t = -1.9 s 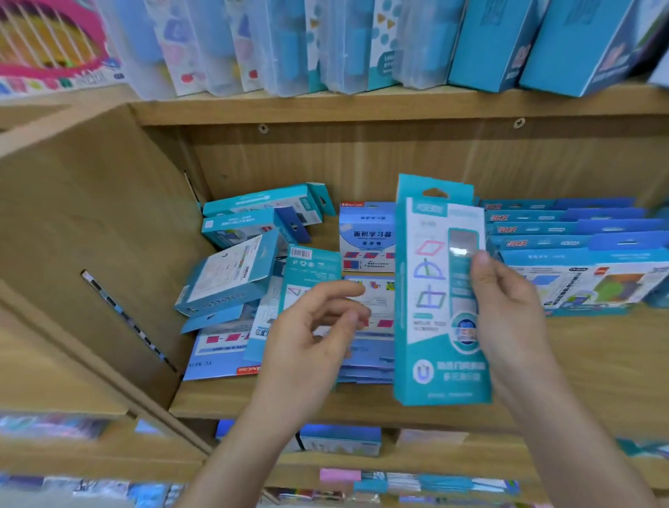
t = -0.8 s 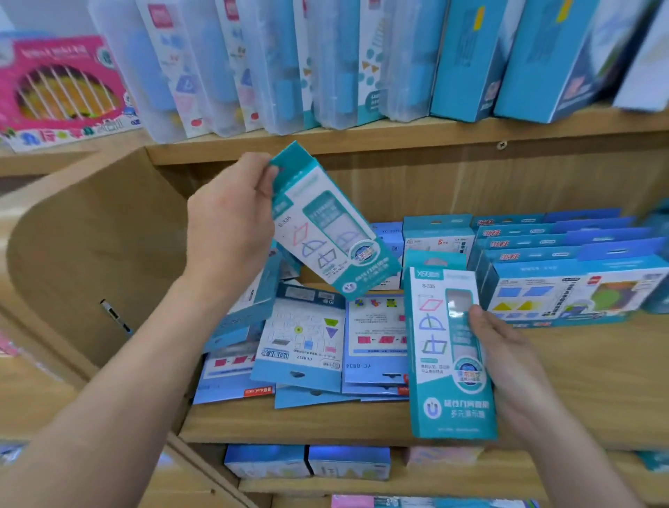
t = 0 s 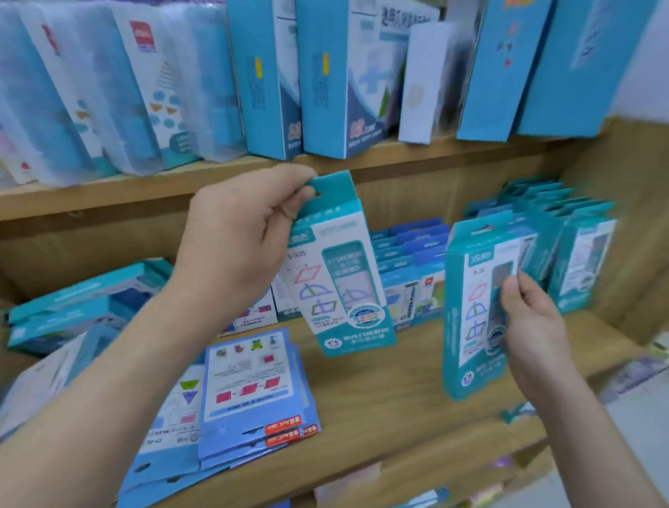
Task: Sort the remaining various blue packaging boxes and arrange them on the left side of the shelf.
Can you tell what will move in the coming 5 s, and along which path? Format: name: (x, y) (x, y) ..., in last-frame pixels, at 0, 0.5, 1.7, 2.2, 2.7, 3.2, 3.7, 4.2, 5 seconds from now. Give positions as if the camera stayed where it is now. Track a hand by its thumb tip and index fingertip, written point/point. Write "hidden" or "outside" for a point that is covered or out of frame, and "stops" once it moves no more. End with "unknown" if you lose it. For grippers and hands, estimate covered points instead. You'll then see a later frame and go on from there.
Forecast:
teal magnetic geometry box: (485, 306) (584, 287) (595, 270) (587, 263) (620, 222) stops
teal magnetic geometry box: (337, 268) (527, 289) (539, 301) (564, 303) (581, 297) (627, 277) (618, 259) (629, 253) (652, 265)
left hand: (300, 183)/(310, 181) (504, 240)/(509, 232) (521, 316)/(501, 299) (537, 316)/(525, 297) (555, 310)/(539, 287) (592, 300)/(580, 270) (585, 297)/(541, 259) (588, 289)/(552, 249) (609, 294)/(585, 258)
right hand: (502, 275)/(479, 275) (542, 297)/(608, 226) (562, 305)/(602, 297) (558, 294)/(593, 303) (628, 277)/(642, 258) (603, 305)/(652, 269) (606, 294)/(630, 255) (624, 282)/(636, 235) (649, 277)/outside

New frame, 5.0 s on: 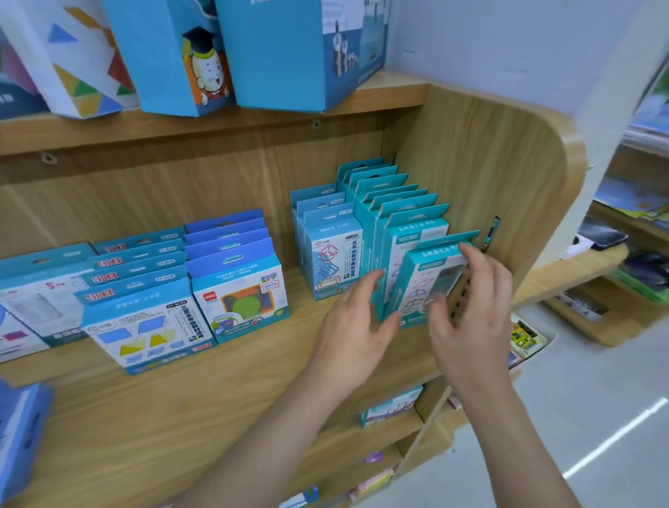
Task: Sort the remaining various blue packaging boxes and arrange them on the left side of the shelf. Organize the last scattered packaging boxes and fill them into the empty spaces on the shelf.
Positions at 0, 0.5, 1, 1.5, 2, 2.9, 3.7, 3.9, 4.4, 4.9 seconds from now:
teal magnetic geometry box: (431, 281) (435, 294) (434, 291) (417, 297) hidden hidden hidden hidden hidden hidden
left hand: (400, 311)/(384, 266) (417, 294)/(408, 294) (425, 311)/(403, 288) (245, 334)/(264, 325) outside outside outside outside outside outside
right hand: (440, 291)/(464, 246) (449, 320)/(462, 279) (437, 338)/(450, 296) (306, 325)/(296, 270) (8, 456)/outside outside outside outside outside outside

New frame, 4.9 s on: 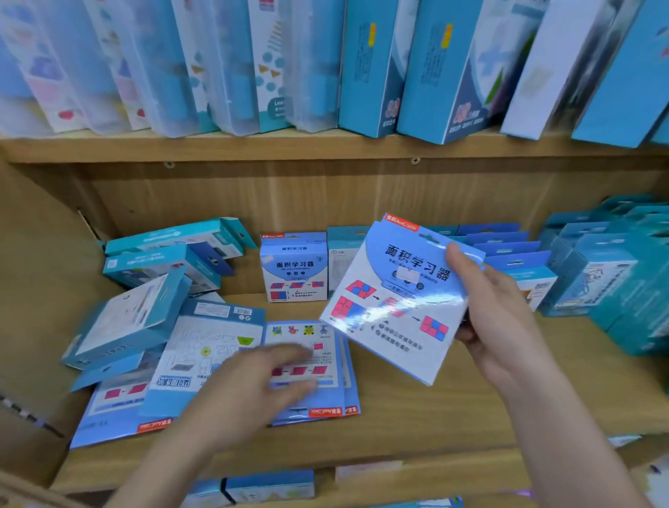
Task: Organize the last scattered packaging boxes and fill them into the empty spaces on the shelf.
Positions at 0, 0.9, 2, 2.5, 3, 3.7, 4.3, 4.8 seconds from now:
teal magnetic geometry box: (178, 237) (178, 237) (178, 237) (144, 248) (201, 219) (247, 303) (345, 314) (487, 329)
blue area-learning box: (402, 297) (310, 276) (299, 275) stops
left hand: (317, 374)/(317, 342) (284, 257)/(286, 241) (289, 274)/(283, 237) (236, 233)/(222, 204) (155, 215)/(161, 186) (85, 219)/(144, 264) (274, 235)/(278, 298) (552, 304)/(553, 264)
right hand: (449, 249)/(435, 274) (325, 285)/(326, 259) (339, 262)/(339, 226) (316, 259)/(312, 220) (280, 263)/(276, 219) (250, 329)/(231, 298) (287, 409)/(387, 252) (505, 400)/(564, 281)

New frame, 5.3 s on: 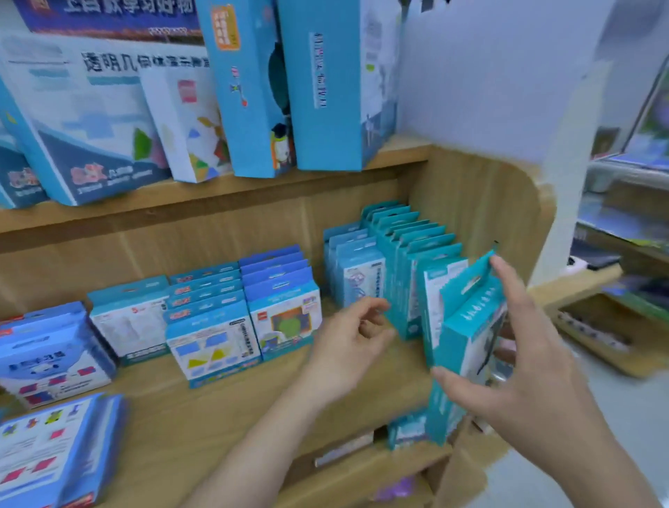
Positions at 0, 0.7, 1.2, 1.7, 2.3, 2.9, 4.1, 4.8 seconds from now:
teal magnetic geometry box: (441, 288) (441, 293) (438, 252) (439, 249) (439, 249) (439, 249) hidden hidden
teal magnetic geometry box: (467, 346) (481, 351) (438, 310) (429, 296) (415, 286) (429, 294) (440, 304) (440, 304)
blue area-learning box: (42, 445) (42, 445) (42, 445) (42, 445) (42, 445) (42, 445) (42, 445) (19, 452)
left hand: (392, 333)/(391, 309) (439, 294)/(417, 276) (418, 293)/(415, 269) (440, 311)/(409, 267) (442, 308)/(408, 272) (458, 296)/(396, 254) (208, 434)/(227, 411) outside
right hand: (433, 387)/(489, 257) (465, 357)/(521, 266) (427, 309)/(481, 252) (452, 300)/(481, 246) (441, 286)/(446, 248) (440, 282)/(452, 238) (273, 384)/(259, 362) outside/(46, 453)

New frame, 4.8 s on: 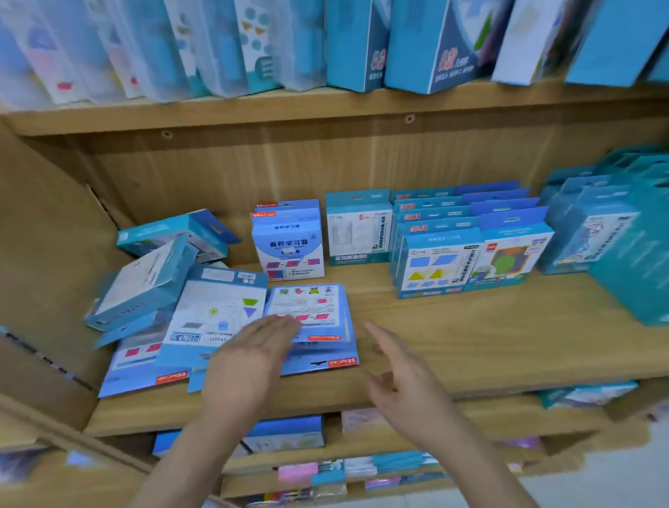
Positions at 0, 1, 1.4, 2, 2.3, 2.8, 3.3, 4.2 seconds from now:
blue area-learning box: (305, 312) (382, 323) (347, 281) (299, 260) (294, 256) (292, 254) (296, 259) (296, 259)
light blue cube-model box: (141, 283) (141, 283) (141, 283) (141, 283) (141, 283) (141, 283) (141, 283) (199, 298)
left hand: (279, 344)/(295, 327) (321, 317)/(322, 306) (299, 262)/(300, 240) (260, 284)/(265, 256) (268, 252)/(263, 237) (281, 258)/(286, 236) (220, 242)/(206, 195) (95, 245)/(132, 246)
right hand: (361, 371)/(358, 318) (397, 343)/(412, 306) (367, 301)/(373, 263) (323, 257)/(320, 237) (318, 255)/(312, 237) (304, 244)/(297, 230) (310, 246)/(306, 219) (204, 317)/(194, 281)

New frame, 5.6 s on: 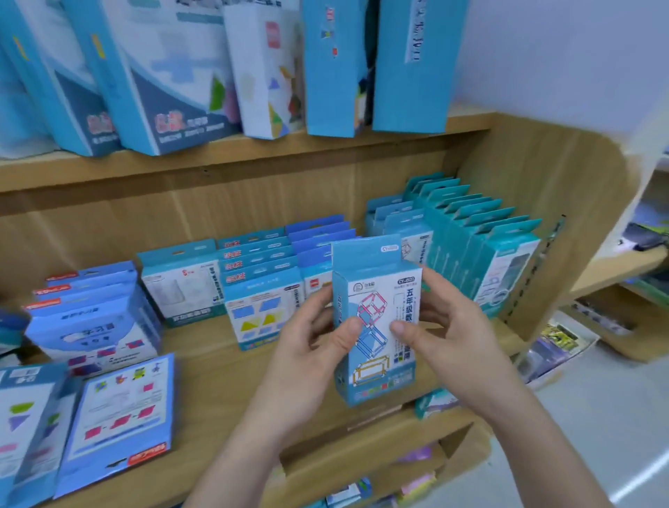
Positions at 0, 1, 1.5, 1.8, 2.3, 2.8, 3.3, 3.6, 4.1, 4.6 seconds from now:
blue area-learning box: (118, 417) (118, 417) (118, 417) (118, 417) (118, 417) (129, 410) (217, 395) (249, 351) (262, 369) (175, 350)
light blue cube-model box: (376, 323) (413, 262) (411, 264) (413, 264) (413, 264) (413, 264) (413, 264) (413, 264) (413, 264) hidden
left hand: (366, 321)/(358, 287) (408, 268)/(380, 240) (411, 265)/(382, 246) (413, 280)/(384, 255) (296, 359)/(298, 341) (151, 501)/(147, 433) (157, 347)/(166, 345) (175, 348)/(159, 329) (213, 370)/(216, 346) (75, 394)/(69, 350)
right hand: (391, 322)/(393, 267) (490, 267)/(497, 214) (511, 259)/(504, 229) (483, 293)/(470, 267) (394, 325)/(393, 304) (309, 387)/(289, 366) (230, 421)/(223, 354) (272, 364)/(274, 335) (275, 344)/(264, 320) (178, 346)/(187, 287)

